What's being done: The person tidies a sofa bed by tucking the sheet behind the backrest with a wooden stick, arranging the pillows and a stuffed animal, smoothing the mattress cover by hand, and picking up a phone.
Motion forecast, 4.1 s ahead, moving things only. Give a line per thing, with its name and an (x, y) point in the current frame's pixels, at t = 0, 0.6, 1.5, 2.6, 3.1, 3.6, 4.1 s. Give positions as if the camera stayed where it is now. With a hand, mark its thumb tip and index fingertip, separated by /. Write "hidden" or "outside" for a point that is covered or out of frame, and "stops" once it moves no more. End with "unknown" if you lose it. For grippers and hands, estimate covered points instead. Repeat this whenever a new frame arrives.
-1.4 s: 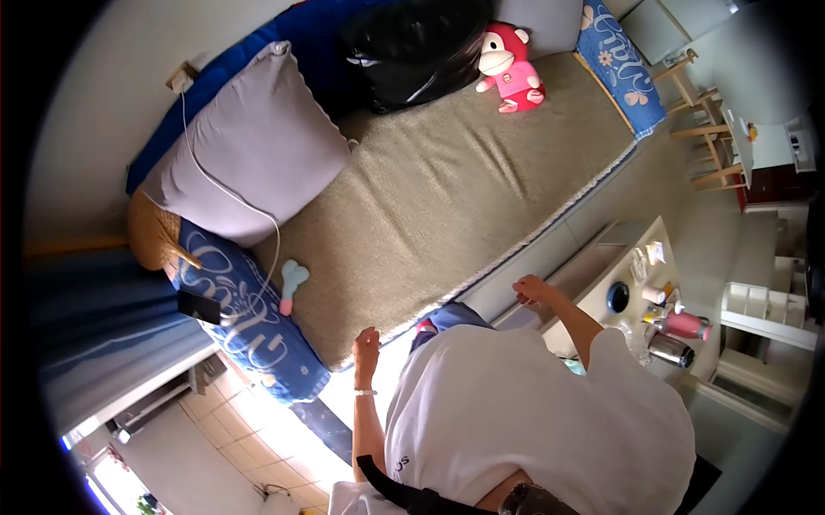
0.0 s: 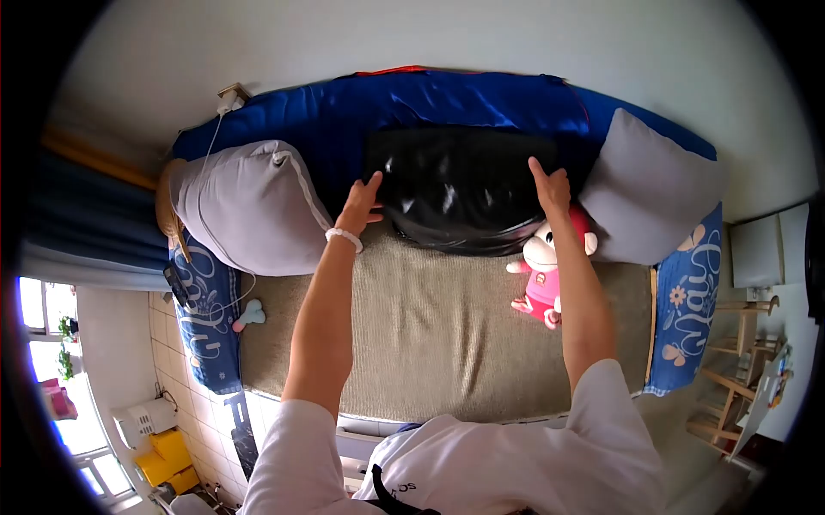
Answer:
black leather cushion: (458, 187) (468, 222) (438, 257) (435, 263) (435, 214) (431, 188) (436, 195)
left hand: (379, 173)/(374, 183) (383, 235)/(372, 250) (349, 252)/(346, 266) (351, 266)/(350, 280) (350, 194)/(343, 214) (361, 171)/(353, 185) (362, 189)/(355, 203)
right hand: (530, 161)/(555, 175) (561, 220)/(564, 226) (546, 228)/(552, 244) (541, 248)/(542, 260) (547, 185)/(548, 196) (533, 152)/(537, 162) (544, 119)/(554, 108)

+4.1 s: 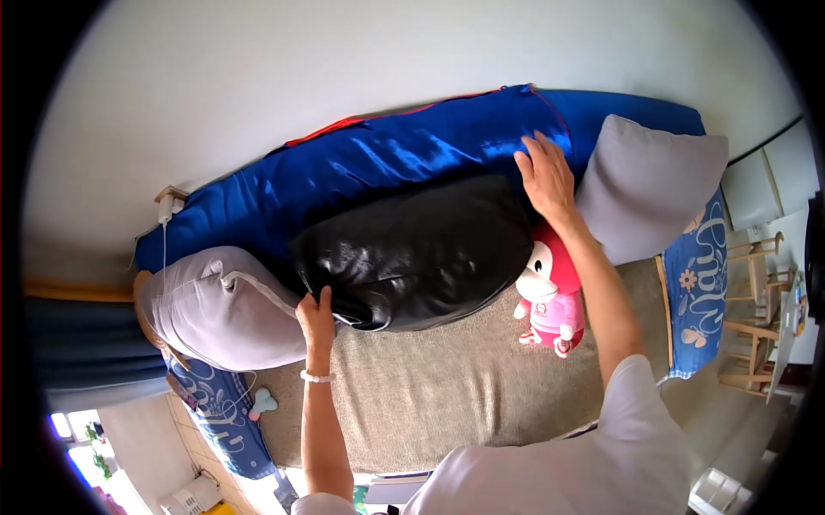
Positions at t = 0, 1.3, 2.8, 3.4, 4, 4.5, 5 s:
black leather cushion: (412, 254) (419, 256) (413, 253) (415, 270) (408, 259) stops
blue satin sheet: (387, 152) (384, 155) (351, 141) stops
left hand: (327, 288)/(324, 304) (329, 279)/(326, 292) (322, 300)/(324, 311) (398, 491)/(393, 488) (397, 478)/(400, 478) (451, 472)/(450, 471) (529, 461)/(522, 462)
right hand: (519, 155)/(529, 136) (517, 103)/(523, 87) (456, 246)/(457, 208) (453, 260)/(454, 230) (552, 438)/(556, 440) (616, 411)/(617, 412) (656, 333)/(659, 328)

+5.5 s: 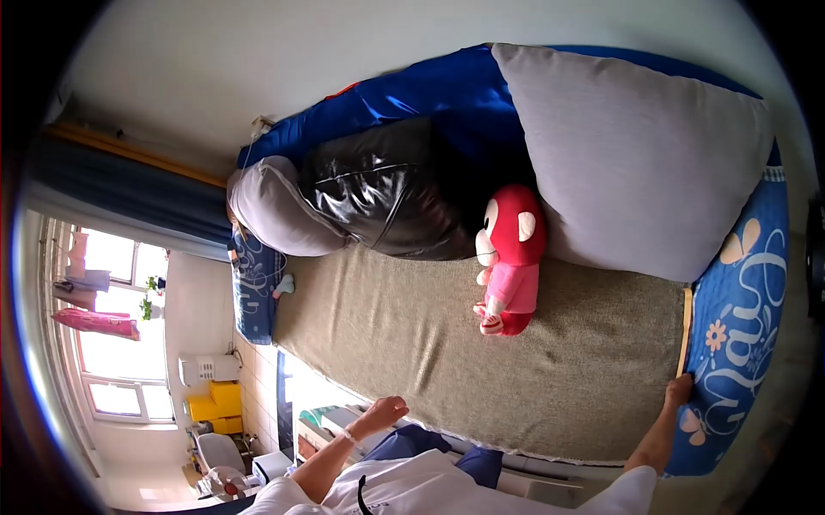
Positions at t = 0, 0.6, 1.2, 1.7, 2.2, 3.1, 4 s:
wooden back scratcher stick: (685, 345) (612, 402) (262, 141) (318, 55) (323, 38) (312, 35) (308, 41)
blue satin sheet: (380, 100) (380, 100) (380, 100) (380, 100) (350, 118) (287, 127) (287, 127)
left hand: (407, 410)/(406, 408) (373, 383)/(373, 380) (285, 329)/(285, 324) (307, 352)/(308, 351) (311, 345)/(313, 347) (311, 356)/(313, 360) (315, 347)/(318, 350)
right hand: (679, 379)/(679, 380) (592, 420)/(592, 422) (237, 145)/(244, 146) (287, 88)/(291, 91) (296, 77)/(302, 81) (285, 72)/(291, 77) (279, 78)/(285, 82)

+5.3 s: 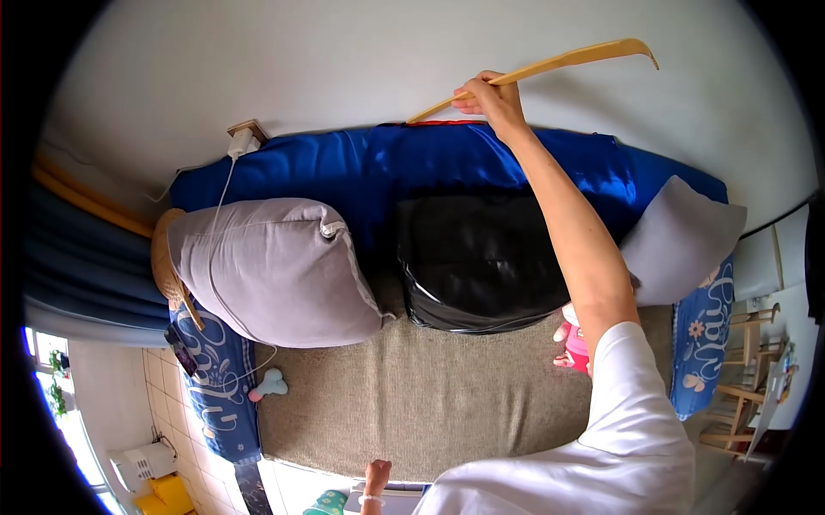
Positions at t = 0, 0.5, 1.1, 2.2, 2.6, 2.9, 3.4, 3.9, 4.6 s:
wooden back scratcher stick: (536, 68) (521, 62) (543, 67) (575, 88) (583, 79) (590, 88) (603, 91) (574, 79) (526, 81)
blue satin sheet: (425, 160) (433, 157) (441, 156) (449, 156) (449, 154) (454, 154) (455, 155) (440, 153) (427, 155)
left hand: (388, 463)/(388, 465) (390, 447)/(389, 448) (391, 453)/(389, 456) (392, 455)/(388, 456) (388, 450)/(386, 451) (390, 456)/(387, 458) (396, 449)/(393, 450) stops
right hand: (470, 81)/(465, 91) (459, 83)/(457, 93) (480, 85)/(477, 95) (512, 92)/(508, 100) (531, 82)/(524, 92) (537, 88)/(531, 98) (554, 91)/(548, 99) (507, 78)/(502, 89) (467, 90)/(463, 100)

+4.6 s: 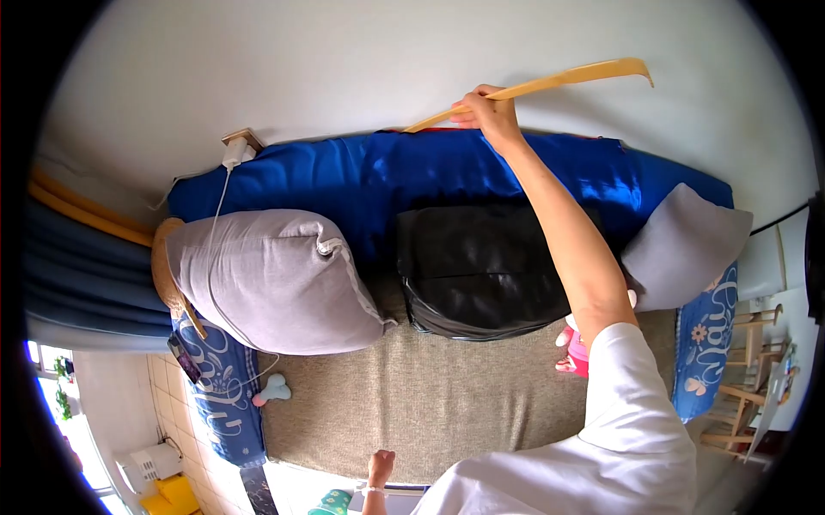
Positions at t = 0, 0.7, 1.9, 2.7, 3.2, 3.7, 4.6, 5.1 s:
wooden back scratcher stick: (531, 88) (542, 90) (706, 146) (718, 153) (713, 150) (715, 155) (698, 137) (712, 159)
blue satin sheet: (425, 167) (439, 165) (538, 168) (538, 166) (541, 164) (544, 163) (537, 162) (532, 165)
left hand: (393, 453)/(392, 455) (393, 458)/(391, 462) (459, 363)/(450, 333) (424, 435)/(407, 415) (427, 431)/(411, 412) (426, 430)/(411, 412) (426, 432)/(411, 415) (416, 451)/(403, 437)
right hand: (467, 97)/(463, 108) (471, 97)/(468, 106) (663, 138)/(657, 143) (677, 137)/(670, 142) (668, 138)/(660, 143) (669, 137)/(663, 142) (659, 133)/(653, 139) (671, 141)/(665, 146)

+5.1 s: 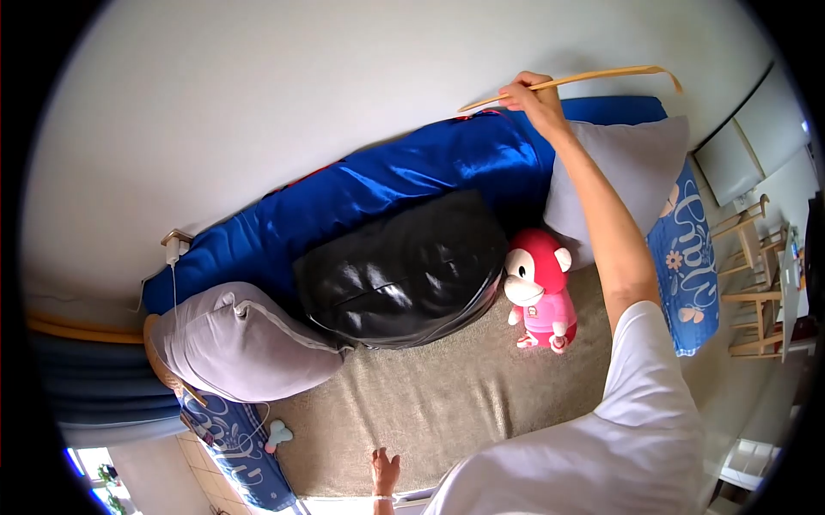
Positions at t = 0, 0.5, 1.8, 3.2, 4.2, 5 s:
wooden back scratcher stick: (572, 79) (537, 65) (587, 110) (633, 160) (623, 389) (655, 396)
left hand: (399, 458)/(384, 448) (400, 455)/(387, 447) (397, 453)/(385, 446) (355, 420)/(345, 410) (439, 500)/(436, 497) (470, 499)/(467, 496)
right hand: (510, 85)/(507, 94) (485, 92)/(486, 99) (511, 108)/(508, 117) (582, 152)/(583, 165) (616, 408)/(618, 409) (652, 403)/(654, 400)

